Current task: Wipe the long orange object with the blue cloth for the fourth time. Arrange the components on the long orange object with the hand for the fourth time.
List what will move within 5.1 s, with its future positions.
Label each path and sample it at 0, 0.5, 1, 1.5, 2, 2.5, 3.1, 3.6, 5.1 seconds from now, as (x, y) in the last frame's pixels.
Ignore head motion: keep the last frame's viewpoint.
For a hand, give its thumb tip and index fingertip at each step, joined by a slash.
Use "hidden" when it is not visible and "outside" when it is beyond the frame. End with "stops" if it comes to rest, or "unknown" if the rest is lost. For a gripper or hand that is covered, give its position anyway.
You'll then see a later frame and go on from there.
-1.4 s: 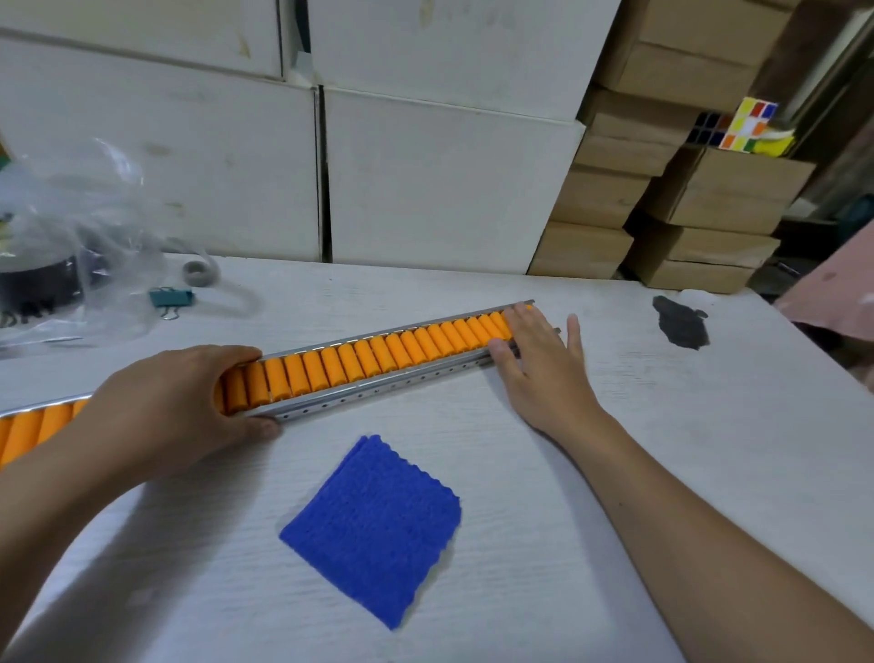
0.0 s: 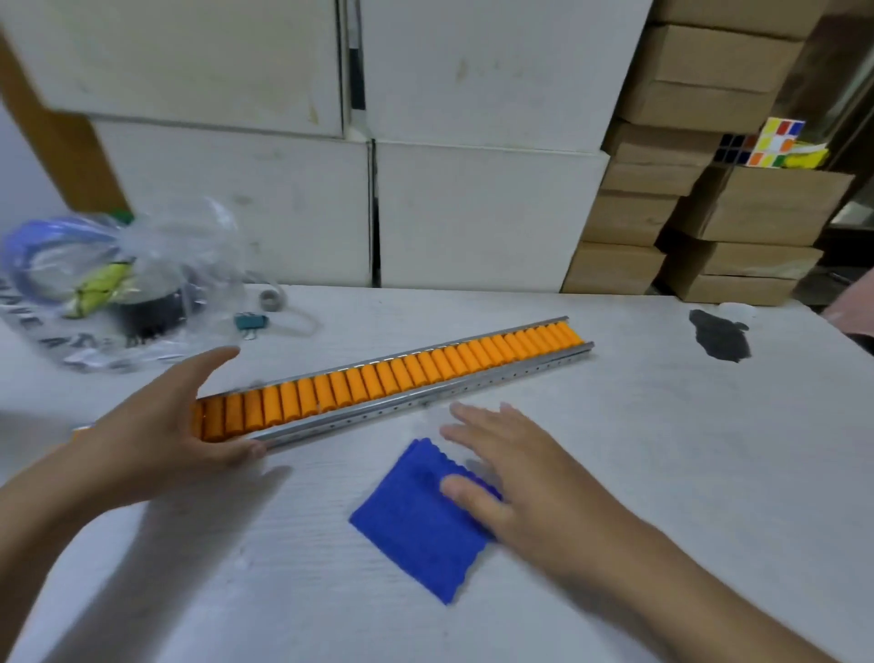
blue cloth: (421, 517) (425, 485) (76, 455) (361, 374) (595, 307) (537, 358) (651, 313) (111, 435) (406, 309)
left hand: (262, 457)/(248, 347) (106, 500)/(73, 409) (140, 519)/(109, 411) (134, 511)/(96, 416) (154, 502)/(97, 418) (152, 500)/(111, 422) (154, 506)/(119, 422) (143, 517)/(119, 433) (141, 512)/(116, 430)
right hand: (442, 475)/(432, 407) (425, 508)/(407, 479) (112, 467)/(107, 447) (369, 398)/(362, 368) (617, 311)/(608, 331) (435, 334)/(436, 308) (681, 306)/(679, 311) (174, 483)/(139, 431) (437, 279)/(424, 273)

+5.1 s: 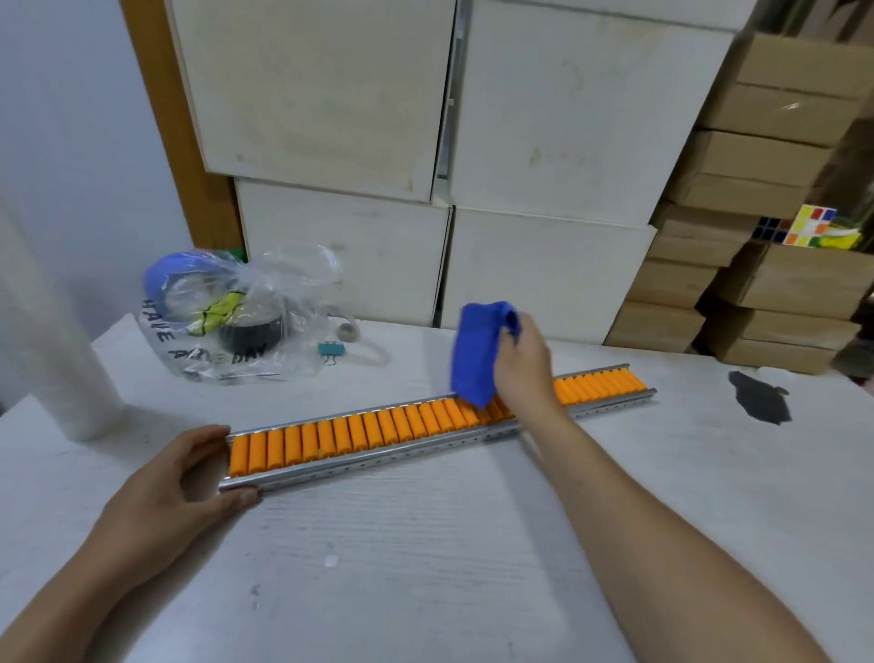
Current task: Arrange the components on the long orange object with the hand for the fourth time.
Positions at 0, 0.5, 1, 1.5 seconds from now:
blue cloth: (479, 350) (422, 353) (437, 358) (437, 358)
left hand: (257, 503)/(238, 432) (254, 502)/(236, 433) (233, 500)/(222, 419) (252, 508)/(229, 425)
right hand: (505, 326)/(493, 320) (412, 347)/(426, 319) (194, 510)/(218, 440) (396, 457)/(407, 399)

